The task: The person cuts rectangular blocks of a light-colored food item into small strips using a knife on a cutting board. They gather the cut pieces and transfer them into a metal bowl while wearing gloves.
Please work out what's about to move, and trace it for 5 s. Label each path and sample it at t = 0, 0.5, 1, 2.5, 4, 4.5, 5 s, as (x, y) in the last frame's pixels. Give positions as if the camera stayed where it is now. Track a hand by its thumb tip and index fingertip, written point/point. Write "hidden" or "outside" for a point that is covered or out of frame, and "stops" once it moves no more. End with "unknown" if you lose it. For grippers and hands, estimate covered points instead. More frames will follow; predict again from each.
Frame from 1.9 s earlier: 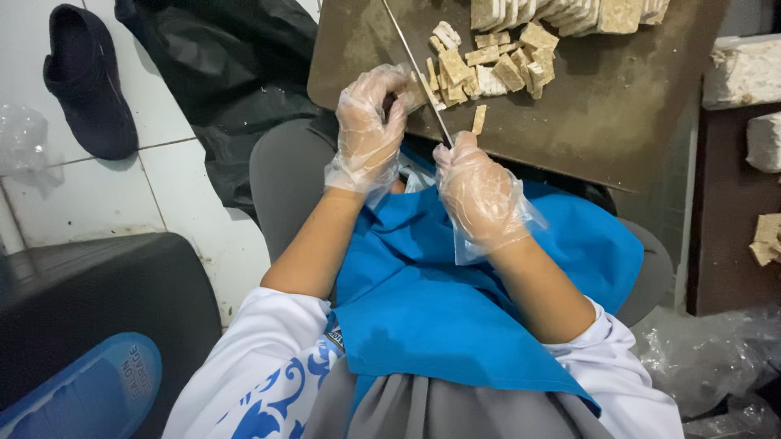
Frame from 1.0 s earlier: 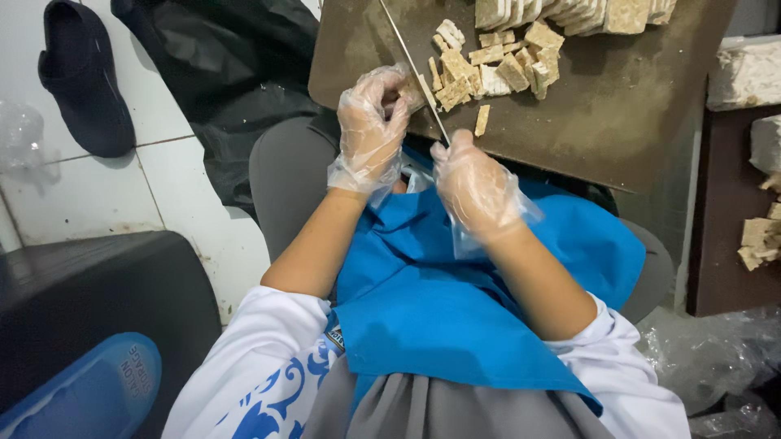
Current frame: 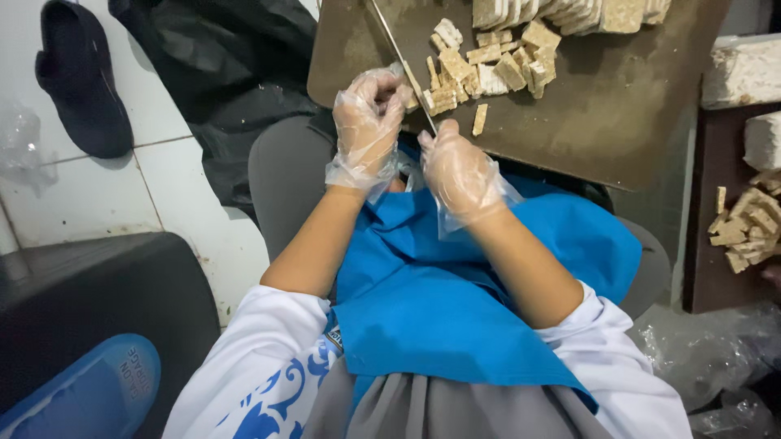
white-handled kitchen knife: (412, 83) (418, 97) (403, 82) (452, 121) (447, 94) (443, 94) (442, 82)
left hand: (404, 93)/(398, 83) (396, 94)/(392, 85) (403, 100)/(394, 76) outside (409, 101)/(417, 64) (416, 91)/(415, 67) (412, 88)/(406, 56)
right hand: (423, 134)/(444, 138) (448, 139)/(445, 168) (419, 141)/(439, 146) (467, 171)/(476, 185) (457, 159)/(477, 163) (456, 155)/(475, 157) (451, 143)/(471, 141)

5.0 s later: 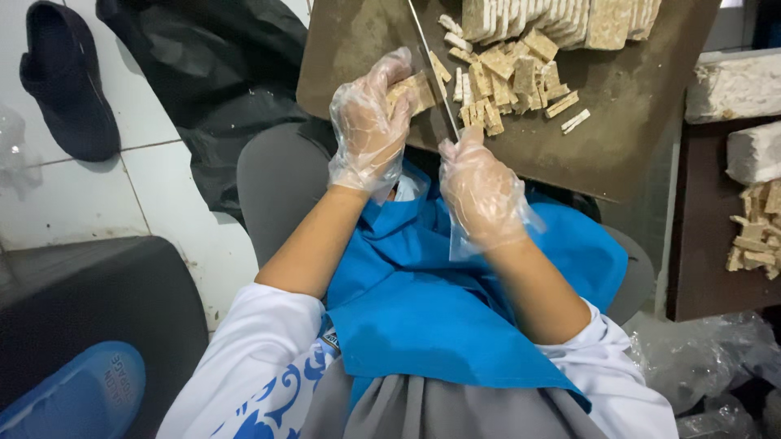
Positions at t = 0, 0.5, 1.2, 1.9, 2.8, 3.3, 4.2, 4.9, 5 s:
white-handled kitchen knife: (439, 88) (428, 79) (427, 82) (428, 85) (421, 103) (420, 87) (424, 88) (420, 78) (421, 86)
left hand: (410, 93)/(404, 61) (399, 93)/(398, 57) (401, 84)/(396, 60) (399, 84)/(393, 67) (392, 93)/(387, 69) (393, 91)/(387, 77) (399, 93)/(398, 77) stops
right hand: (447, 149)/(467, 147) (433, 138)/(452, 140) (433, 139)/(450, 140) (440, 141)/(456, 146) (434, 170)/(440, 176) (429, 144)/(449, 148) (443, 142)/(439, 165) (432, 143)/(449, 146) (432, 155)/(450, 163)

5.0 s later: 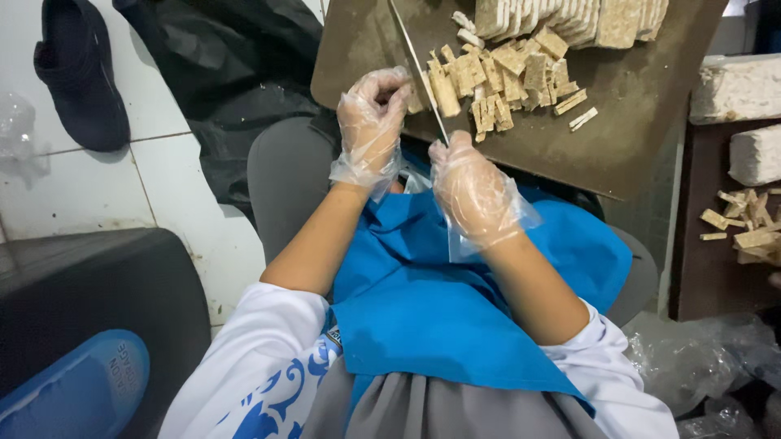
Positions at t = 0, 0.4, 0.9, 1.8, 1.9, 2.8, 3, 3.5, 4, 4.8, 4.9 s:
white-handled kitchen knife: (426, 88) (427, 106) (431, 98) (434, 72) (464, 63) (614, 82) (619, 93) (621, 89) (621, 89) (629, 65) (656, 77)
stack of tempeh slices: (414, 99) (413, 99) (413, 97) (433, 80) (450, 77) hidden hidden hidden hidden hidden hidden
pile of cut tempeh strips: (504, 77) (504, 77) (504, 77) (504, 77) (525, 70) (513, 70) stops
left hand: (404, 92)/(401, 81) (405, 91)/(401, 81) (403, 86)/(401, 82) (424, 87)/(422, 60) (441, 72)/(439, 48) (417, 183)/(414, 168) (402, 161)/(399, 146) (446, 222)/(418, 210) (418, 215)/(413, 207) (468, 199)/(452, 173) (473, 180)/(464, 147)
right hand: (436, 155)/(453, 163) (436, 171)/(439, 177) (455, 137)/(449, 165) (446, 139)/(460, 146) (473, 128)/(478, 126) (595, 146)/(619, 131) (595, 165)/(600, 162) (481, 189)/(493, 190) (488, 213)/(493, 209) (604, 120)/(625, 105) (610, 136)/(634, 116)

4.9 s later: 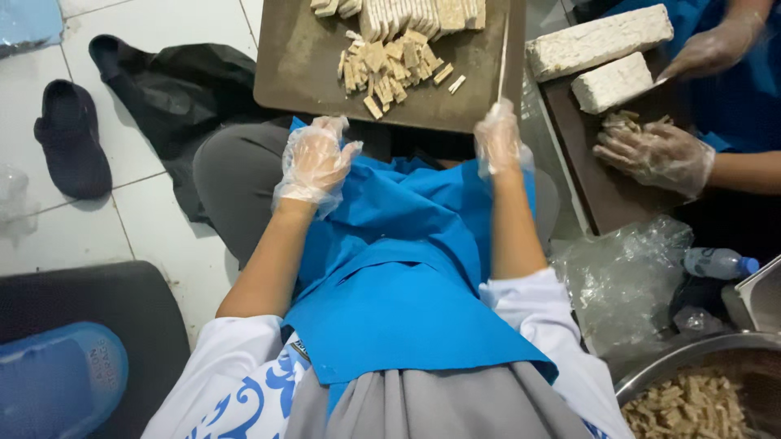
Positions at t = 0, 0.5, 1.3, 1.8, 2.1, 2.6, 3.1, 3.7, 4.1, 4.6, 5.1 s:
white-handled kitchen knife: (503, 67) (441, 72) (523, 72) (524, 74) (527, 68) (536, 76) (418, 131) (390, 121) (397, 114) (381, 114) (381, 117)
large brown cutting board: (390, 49) (390, 49) (390, 49) (390, 49) (408, 39) (406, 34) (385, 33) stops
stack of tempeh slices: (326, 5) (326, 5) (326, 5) (326, 5) (326, 5) (326, 5) (326, 5) (352, 2) (326, 41) (339, 79) (337, 85)
left hand: (357, 147)/(344, 124) (430, 52)/(442, 51) (377, 71)/(333, 49) (309, 32)/(265, 25) (303, 42)/(302, 38) (302, 48)/(309, 53) outside (353, 17)/(349, 12) (325, 55)/(320, 42) (351, 111)/(333, 64) (341, 122)/(319, 61)
right hand: (484, 115)/(494, 95) (442, 126)/(442, 103) (499, 116)/(511, 102) (500, 120)/(511, 104) (512, 106)/(524, 93) (527, 110)/(530, 96) (438, 164)/(445, 151) (412, 149)/(408, 136) (411, 143)/(418, 139) (396, 152)/(402, 148) (394, 151)/(403, 150)

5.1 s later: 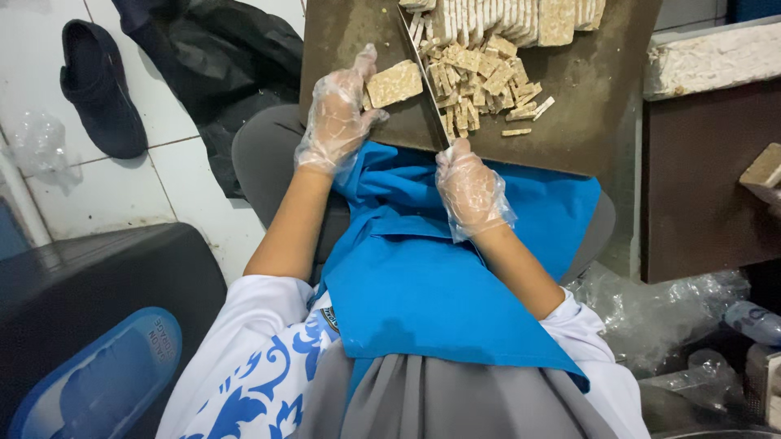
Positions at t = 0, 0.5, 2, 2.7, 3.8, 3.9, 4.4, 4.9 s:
white-handled kitchen knife: (432, 107) (427, 101) (424, 101) (423, 100) (417, 99) (418, 99) (412, 94) (409, 84)
stack of tempeh slices: (393, 84) (391, 85) (388, 90) (391, 88) (387, 90) (386, 90) (376, 91) (379, 93)
left hand: (387, 118)/(373, 42) (393, 110)/(378, 57) (403, 131)/(375, 55) (390, 99)/(393, 67) (390, 99)/(394, 74) (391, 98)/(393, 72) (387, 94)/(370, 48) (383, 89)/(372, 55)
right hand: (442, 156)/(452, 155) (436, 155)/(447, 153) (431, 153)/(444, 153) (435, 155)/(449, 153) (429, 151)/(447, 154) (425, 149)/(444, 153) (425, 151)/(440, 154) (421, 142)/(438, 142)

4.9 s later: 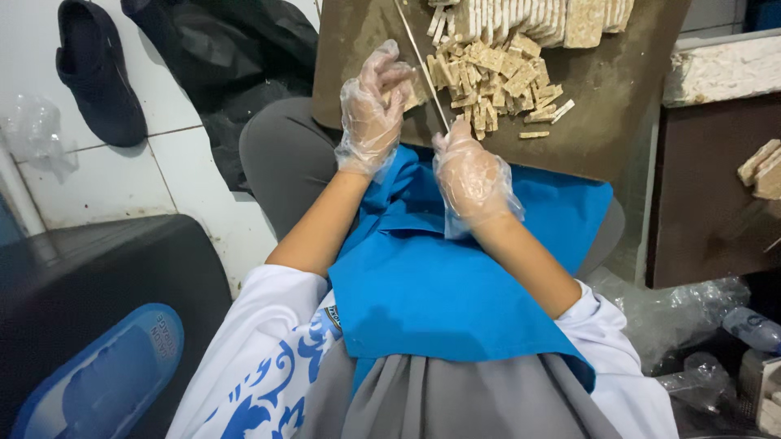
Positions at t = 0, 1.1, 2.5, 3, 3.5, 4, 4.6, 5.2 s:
white-handled kitchen knife: (428, 80) (418, 85) (410, 82) (406, 84) (414, 105) (407, 89) (403, 96) (413, 113)
left hand: (401, 84)/(392, 49) (398, 87)/(385, 48) (394, 93)/(384, 66) (394, 92)/(383, 67) (389, 99)/(385, 69) (391, 96)/(382, 70) (395, 97)/(393, 82) (388, 100)/(379, 78)
right hand: (438, 141)/(454, 141) (426, 136)/(446, 137) (423, 134)/(441, 132) (418, 140)/(437, 144) (428, 157)/(445, 163) (420, 139)/(439, 143) (422, 145)/(439, 149) (428, 164)/(444, 167)

